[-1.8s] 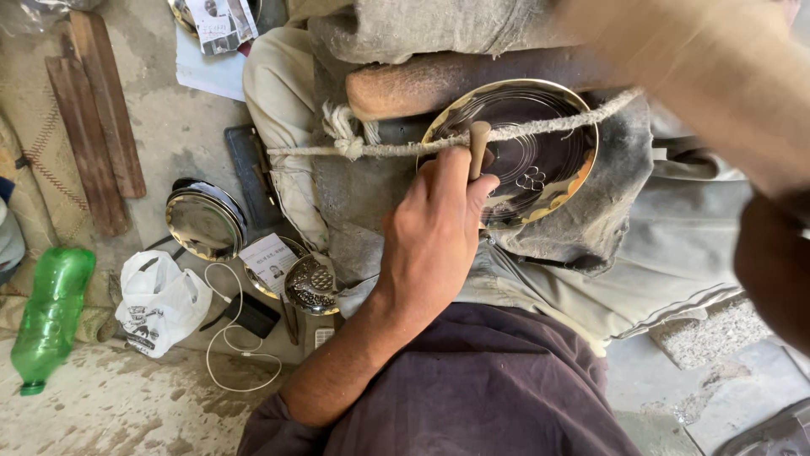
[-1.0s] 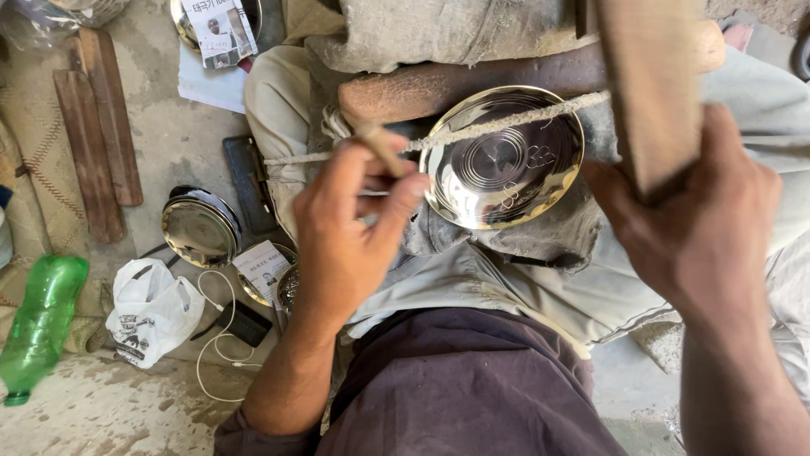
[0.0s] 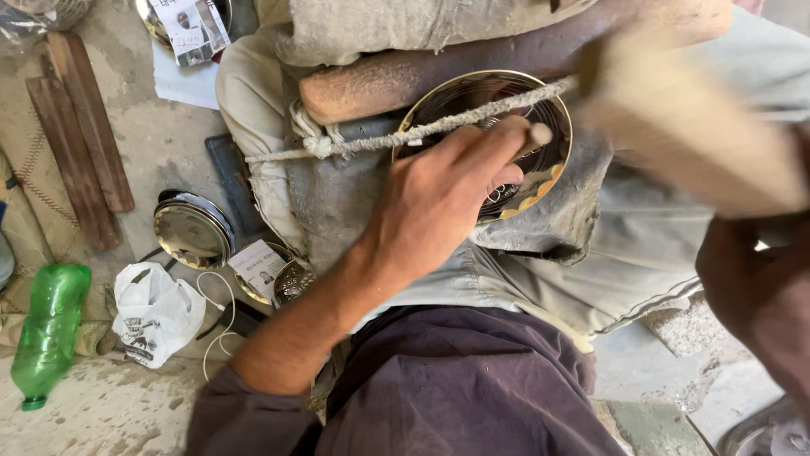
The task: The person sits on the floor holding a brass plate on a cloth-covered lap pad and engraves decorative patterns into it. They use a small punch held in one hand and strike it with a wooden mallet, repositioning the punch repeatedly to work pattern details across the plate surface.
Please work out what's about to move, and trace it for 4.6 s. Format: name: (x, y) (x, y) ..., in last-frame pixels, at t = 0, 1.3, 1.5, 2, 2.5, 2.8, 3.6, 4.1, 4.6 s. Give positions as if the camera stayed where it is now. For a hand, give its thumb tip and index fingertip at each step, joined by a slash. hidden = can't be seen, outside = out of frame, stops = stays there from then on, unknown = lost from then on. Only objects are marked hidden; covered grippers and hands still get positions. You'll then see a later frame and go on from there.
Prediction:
wooden block mallet: (702, 139) (776, 227) (780, 142) (589, 87) (666, 118) (708, 186) (610, 52) (725, 85) (685, 64)
small punch: (525, 144) (588, 176) (566, 150) (453, 156) (500, 150) (568, 149) (358, 127) (435, 157) (444, 153)
left hand: (513, 159)/(522, 129) (542, 167)/(577, 157) (524, 159)/(553, 141) (489, 167)/(457, 175) (523, 171)/(503, 139) (537, 182)/(551, 150) (374, 150)/(352, 122) (464, 164)/(434, 144) (475, 169)/(448, 150)
right hand: (697, 202)/(720, 205) (711, 271)/(751, 246) (728, 241)/(739, 217) (704, 156)/(725, 119) (721, 175)/(753, 137) (712, 261)/(746, 232) (565, 119)/(623, 92) (672, 180)/(740, 132) (695, 156)/(737, 108)

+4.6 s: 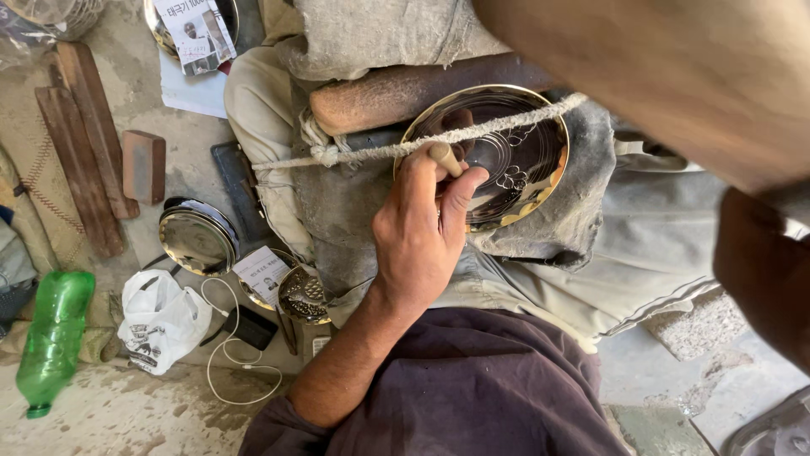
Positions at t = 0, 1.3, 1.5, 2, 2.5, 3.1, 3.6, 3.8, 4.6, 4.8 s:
wooden block mallet: (683, 76) (733, 247) (736, 185) (606, 129) (512, 104) (716, 99) (701, 256) (621, 264) (626, 135) (616, 143)
small punch: (449, 162) (490, 161) (474, 163) (471, 157) (430, 174) (473, 159) (555, 199) (552, 212) (493, 152) (486, 159)
left hand: (480, 178)/(453, 160) (504, 176)/(506, 145) (491, 185)/(475, 143) (487, 178)/(468, 138) (465, 184)/(436, 185) (495, 185)/(475, 148) (518, 200)/(537, 193) (520, 198)/(541, 196) (494, 183)/(490, 140) (492, 182)/(482, 147)
right hand: (695, 164)/(735, 119) (655, 311)/(671, 305) (686, 278)/(691, 273) (716, 162)/(717, 93) (678, 159)/(669, 85) (725, 171)/(726, 102) (657, 298)/(703, 272) (623, 305)/(657, 285) (718, 193)/(716, 138) (729, 185)/(718, 123)

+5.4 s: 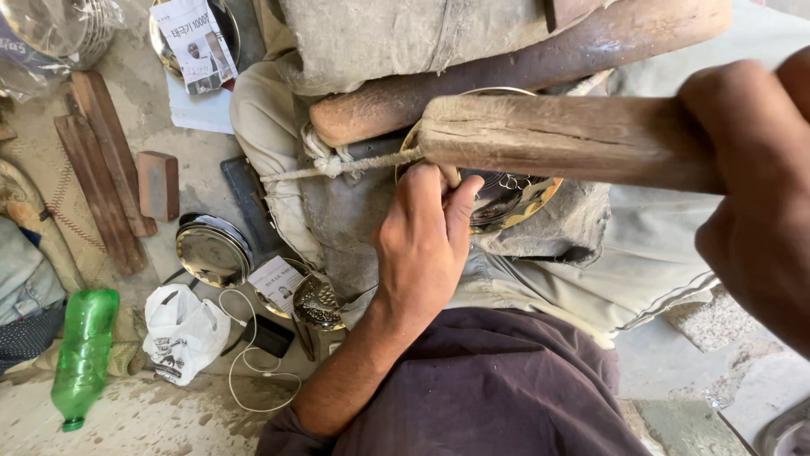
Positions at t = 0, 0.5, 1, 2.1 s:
wooden block mallet: (589, 139) (743, 171) (749, 224) (551, 182)
small punch: (451, 176) (535, 169) (502, 157) hidden
left hand: (478, 184)/(449, 178) (507, 191)/(520, 166) (505, 183)/(498, 157) (449, 182)/(429, 171)
right hand: (732, 152)/(700, 99) (720, 253)/(737, 215) (669, 283)/(722, 273) (660, 206)/(654, 141)

